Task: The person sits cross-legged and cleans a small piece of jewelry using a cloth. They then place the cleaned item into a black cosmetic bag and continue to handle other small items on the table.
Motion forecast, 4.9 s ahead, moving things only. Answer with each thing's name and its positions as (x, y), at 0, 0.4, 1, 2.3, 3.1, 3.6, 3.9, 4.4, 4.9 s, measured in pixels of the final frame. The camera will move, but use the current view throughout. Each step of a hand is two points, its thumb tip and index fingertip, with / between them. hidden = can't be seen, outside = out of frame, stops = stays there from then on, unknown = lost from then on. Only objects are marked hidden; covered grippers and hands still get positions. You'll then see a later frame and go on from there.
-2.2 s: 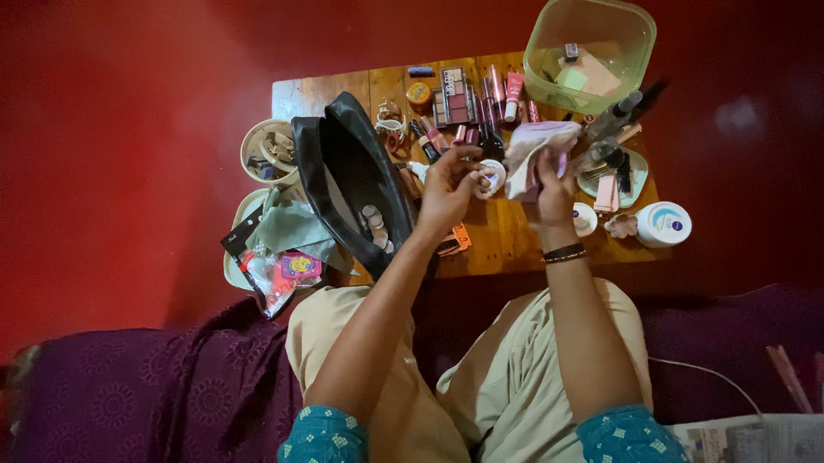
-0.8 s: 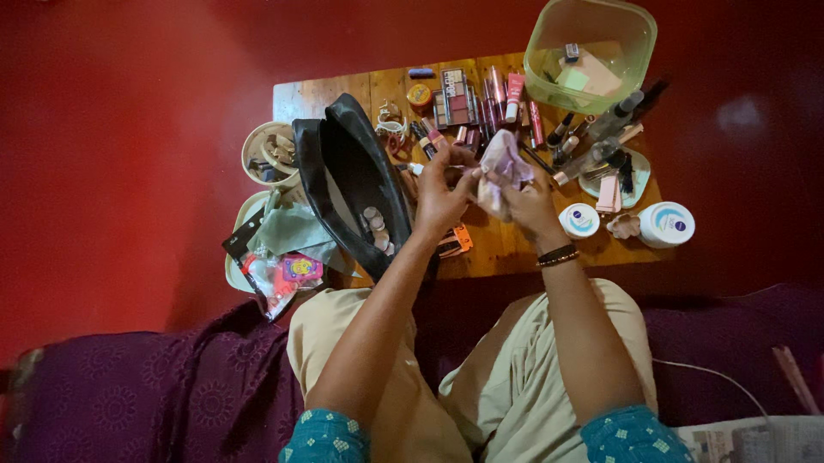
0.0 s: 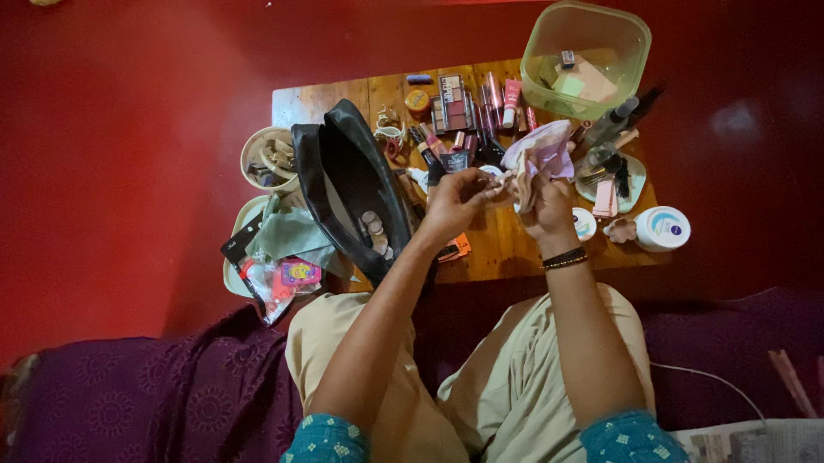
white and lilac cloth: (537, 154) (505, 174) (510, 172) (523, 165) (517, 165) (540, 158) (527, 158) (521, 161) (507, 167)
small jewelry piece: (498, 184) (482, 177) (485, 174) (488, 172) (486, 179) (489, 170) (478, 165) (480, 171) (467, 173)
left hand: (490, 194)/(491, 192) (482, 181)/(481, 180) (486, 179)/(482, 182) (485, 174)/(488, 180) (483, 173)/(484, 171) (485, 172)/(488, 179) (473, 166)/(480, 169) (478, 169)/(482, 168) (454, 168)/(461, 167)
right hand: (536, 162)/(526, 156) (487, 187)/(494, 161) (492, 176)/(495, 163) (503, 176)/(512, 157) (498, 182)/(503, 162) (525, 162)/(522, 156) (530, 160)/(514, 163) (505, 173)/(517, 149) (479, 188)/(486, 165)

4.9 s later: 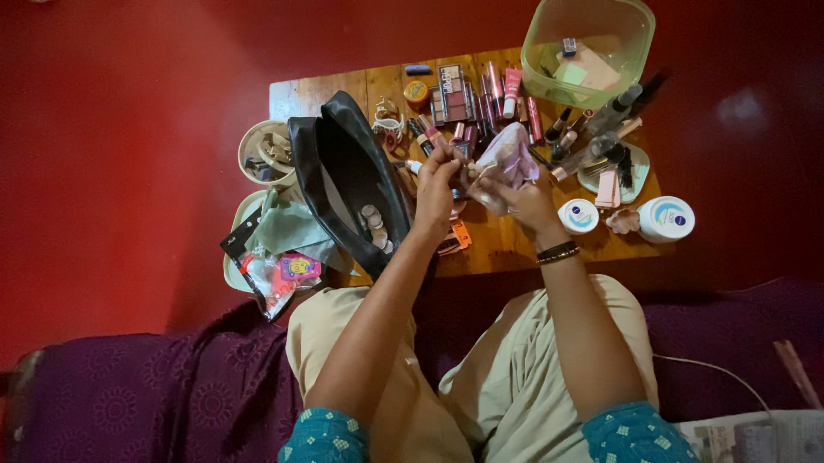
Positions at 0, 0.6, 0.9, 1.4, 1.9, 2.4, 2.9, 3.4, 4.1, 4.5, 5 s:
white and lilac cloth: (507, 159) (517, 155) (535, 147) (503, 166) (509, 161) (508, 166) (519, 163) (526, 152) (513, 153) (512, 159) (510, 161)
small jewelry piece: (467, 166) (485, 173) (489, 179) hidden hidden hidden hidden hidden hidden hidden hidden
left hand: (454, 161)/(461, 160) (487, 171)/(482, 179) (486, 180)/(486, 182) (478, 167)/(479, 181) (482, 167)/(482, 181) (471, 164)/(475, 179) (490, 169)/(483, 186) (480, 161)/(485, 178) (488, 165)/(485, 179) (489, 164)/(486, 185) (479, 157)/(486, 179)
right hand: (480, 181)/(487, 158) (499, 171)/(505, 154) (523, 152)/(520, 144) (486, 185)/(489, 164) (497, 172)/(497, 167) (492, 184)/(498, 156) (504, 180)/(519, 144) (519, 152)/(515, 148) (497, 171)/(496, 166) (509, 167)/(505, 162) (509, 162)/(493, 167)

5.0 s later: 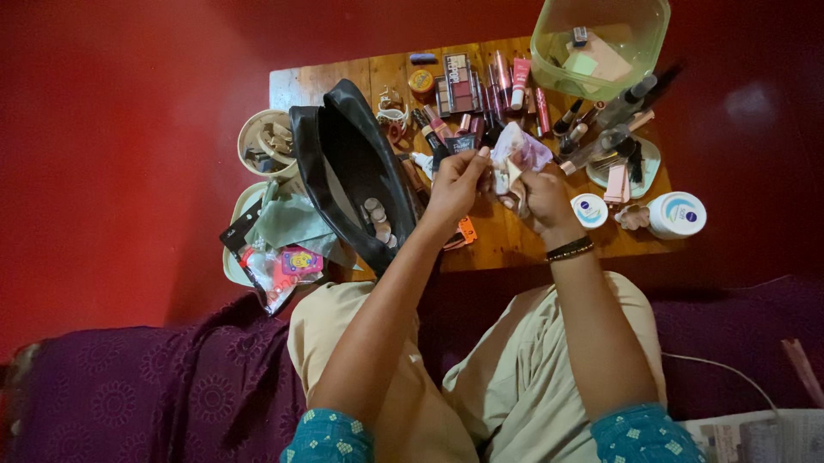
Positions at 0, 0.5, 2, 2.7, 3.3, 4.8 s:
white and lilac cloth: (518, 154) (519, 153) (530, 152) (529, 151) (552, 145) (537, 142)
small jewelry piece: hidden (480, 152) (494, 164) hidden hidden (502, 173)
left hand: (485, 150)/(492, 173) (476, 145)/(485, 170) (496, 162)/(493, 159) (496, 149)/(499, 153) (523, 162)/(520, 164) (502, 170)/(500, 177)
right hand: (516, 156)/(499, 161) (514, 166)/(508, 171) (515, 162)/(521, 141) (512, 160)/(525, 132) (534, 153)/(539, 140) (522, 152)/(529, 129)

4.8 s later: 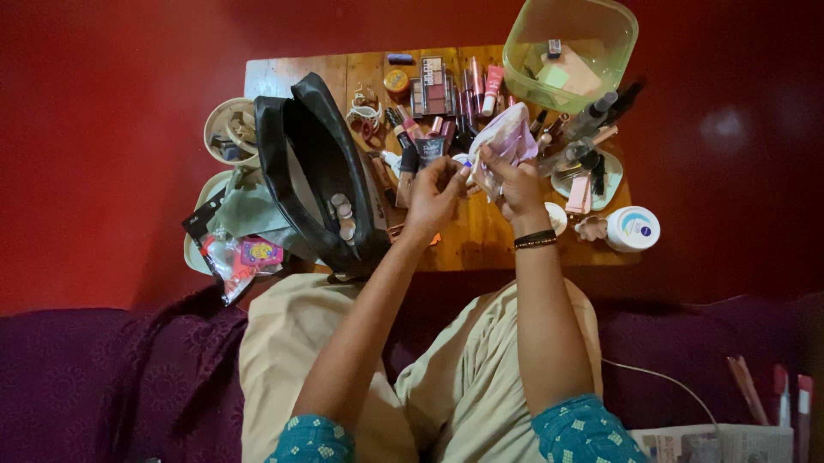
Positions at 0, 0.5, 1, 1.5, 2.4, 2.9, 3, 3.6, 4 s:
white and lilac cloth: (505, 141) (491, 137) (496, 135) (496, 138) (489, 144) (495, 152) (506, 150) (528, 140) (498, 148)
small jewelry piece: (467, 170) (451, 157) (458, 156) (460, 161) (453, 154) (463, 167) (467, 168) (456, 151) (458, 153)
left hand: (468, 166)/(466, 173) (450, 159)/(451, 169) (458, 157)/(459, 165) (461, 161)/(461, 172) (450, 146)/(453, 149) (464, 165)/(460, 170) (468, 164)/(463, 170) (454, 147)/(461, 166) (459, 144)/(465, 157)
right hand: (488, 150)/(498, 129) (466, 158)/(499, 102) (472, 152)/(497, 107) (480, 149)/(495, 115) (472, 163)/(484, 119) (473, 168)/(481, 152) (483, 160)/(495, 149) (531, 132)/(527, 127) (505, 146)/(501, 140)

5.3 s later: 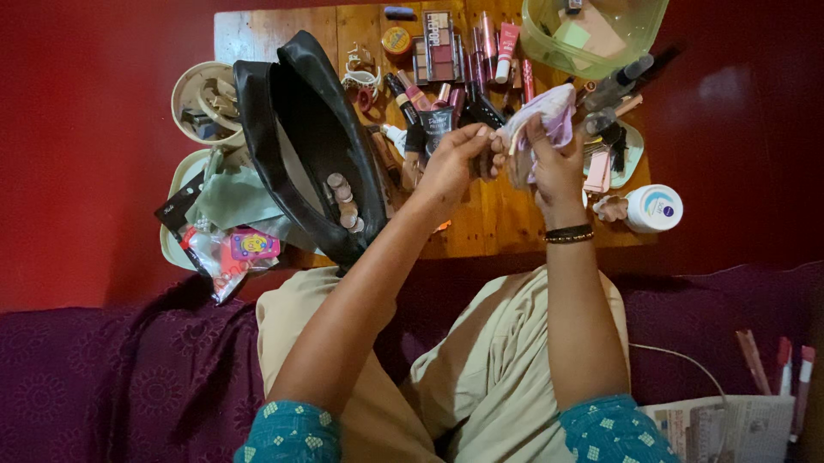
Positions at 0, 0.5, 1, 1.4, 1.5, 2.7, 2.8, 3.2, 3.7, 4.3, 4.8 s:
white and lilac cloth: (539, 123) (524, 131) (545, 123) (536, 129) (522, 135) (540, 127) (531, 129) (515, 146) (524, 138) (530, 141) (521, 141)
small jewelry piece: (493, 134) (488, 129) (493, 122) (486, 119) (474, 115) (487, 130) stops
left hand: (488, 124)/(500, 144) (484, 120)/(492, 140) (487, 126)/(508, 125) (487, 123)/(498, 126) (471, 112)/(489, 135) (482, 122)/(489, 149) (486, 124)/(490, 155) (492, 137)/(482, 160) (495, 133)/(490, 161) (485, 123)/(487, 151) (481, 125)/(489, 145)
right hand: (536, 121)/(540, 114) (505, 148)/(506, 137) (535, 121)/(545, 113) (532, 123)/(530, 119) (516, 129)/(511, 118) (556, 113)/(554, 97) (549, 117)/(547, 100) (488, 166)/(496, 150) (506, 144)/(524, 135) (499, 149)/(512, 140) (498, 152)/(508, 136)

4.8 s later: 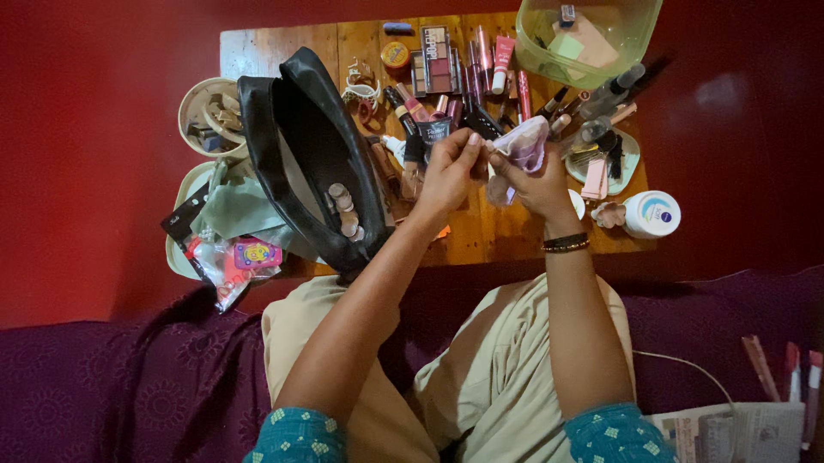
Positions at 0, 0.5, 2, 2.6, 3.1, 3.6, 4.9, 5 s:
white and lilac cloth: (518, 149) (489, 134) (480, 149) (492, 123) (479, 137) (504, 135) (507, 134) (510, 132)
small jewelry piece: (484, 143) hidden hidden hidden hidden (467, 154) hidden hidden
left hand: (478, 135)/(486, 154) (500, 142)/(483, 145) (462, 135)/(468, 140) (461, 125)/(465, 147) (460, 127)/(467, 141) (452, 134)/(465, 150) (486, 140)/(490, 169) (485, 140)/(490, 167)
right hand: (495, 160)/(505, 145) (486, 162)/(495, 116) (553, 263)/(625, 215) (498, 119)/(488, 104) (503, 123)/(475, 133) (529, 117)/(497, 113) (509, 125)/(501, 126) (511, 122)/(504, 120)

